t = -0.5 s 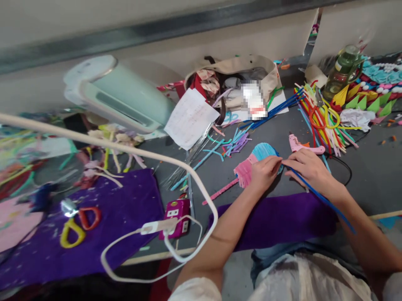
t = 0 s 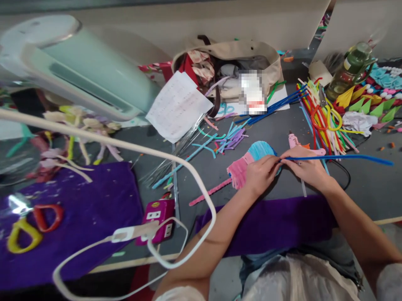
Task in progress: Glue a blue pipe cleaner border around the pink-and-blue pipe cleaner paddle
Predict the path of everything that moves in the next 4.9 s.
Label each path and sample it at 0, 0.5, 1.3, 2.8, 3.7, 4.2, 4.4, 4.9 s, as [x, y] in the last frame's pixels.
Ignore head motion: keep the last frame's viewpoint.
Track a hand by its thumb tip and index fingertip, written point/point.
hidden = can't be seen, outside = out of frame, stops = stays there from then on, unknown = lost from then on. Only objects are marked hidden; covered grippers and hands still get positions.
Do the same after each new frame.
pink-and-blue pipe cleaner paddle: [249, 162] [258, 165] [255, 171] [258, 177] stops
long dark blue pipe cleaner: [331, 157] [332, 164] [338, 178] [336, 197] [335, 205] [329, 212] [330, 222] [329, 227]
left hand: [281, 164]/[282, 161] [261, 158]/[252, 143] [252, 154]/[244, 150] [256, 158]/[249, 154] stops
right hand: [282, 159]/[277, 162] [282, 159]/[279, 161] [288, 163]/[282, 166] [284, 180]/[283, 180] [281, 179]/[279, 179] stops

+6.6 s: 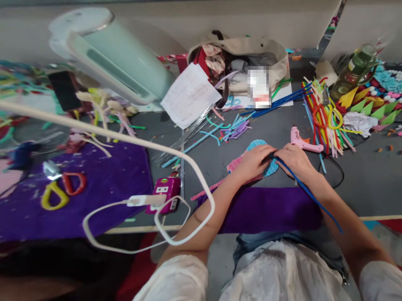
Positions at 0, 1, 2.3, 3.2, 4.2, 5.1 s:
pink hot glue gun: [299, 142] [299, 142] [310, 134] [299, 150] stops
long dark blue pipe cleaner: [306, 189] [265, 192] [253, 206] [235, 198] [297, 210] [252, 205]
left hand: [269, 160]/[278, 154] [278, 159]/[276, 160] [275, 166]/[275, 164] [272, 164]/[274, 163] [274, 167]/[274, 163] [274, 169]/[273, 167]
right hand: [275, 160]/[274, 159] [279, 160]/[274, 157] [311, 139]/[309, 136] [296, 161]/[299, 162] stops

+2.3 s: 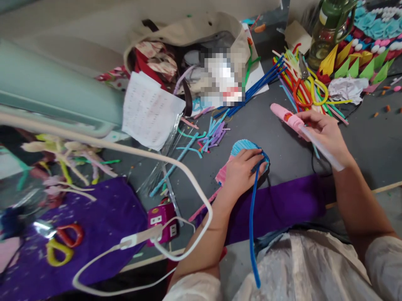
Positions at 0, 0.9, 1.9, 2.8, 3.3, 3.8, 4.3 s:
pink hot glue gun: [291, 120] [286, 139] [284, 141] stops
long dark blue pipe cleaner: [252, 211] [230, 210] [298, 203] [249, 212] [229, 208] stops
right hand: [294, 126]/[292, 122] [285, 152]/[289, 152] [283, 152]/[288, 154] [284, 152]/[287, 152] [284, 151]/[288, 152] [282, 150]/[284, 151] [283, 150]/[289, 153]

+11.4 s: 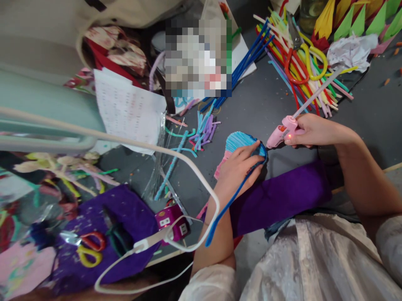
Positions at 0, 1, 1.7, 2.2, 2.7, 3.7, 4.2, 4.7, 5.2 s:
pink hot glue gun: [283, 131] [288, 131] [291, 137] [292, 136] [292, 137] [292, 137] [292, 138] stops
long dark blue pipe cleaner: [232, 197] [236, 187] [239, 173] [241, 172] [244, 170] [245, 173] stops
right hand: [284, 145]/[290, 143] [288, 146]/[295, 146] [291, 149]/[298, 154] stops

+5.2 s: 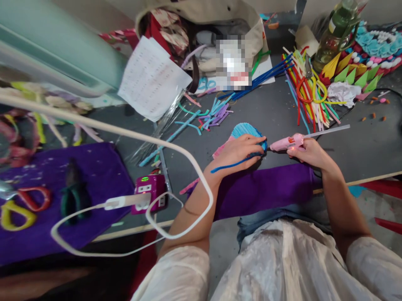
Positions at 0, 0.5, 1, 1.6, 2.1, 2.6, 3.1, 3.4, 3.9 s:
pink hot glue gun: [288, 143] [287, 144] [286, 145] [286, 145] [286, 145] [304, 123] stops
right hand: [287, 150]/[292, 155] [287, 151]/[294, 155] [287, 152]/[293, 156] [286, 153]/[292, 157] [286, 153]/[291, 157] [302, 134]/[304, 132] [305, 138]/[301, 132] [272, 149]/[266, 152] [271, 149]/[265, 151]

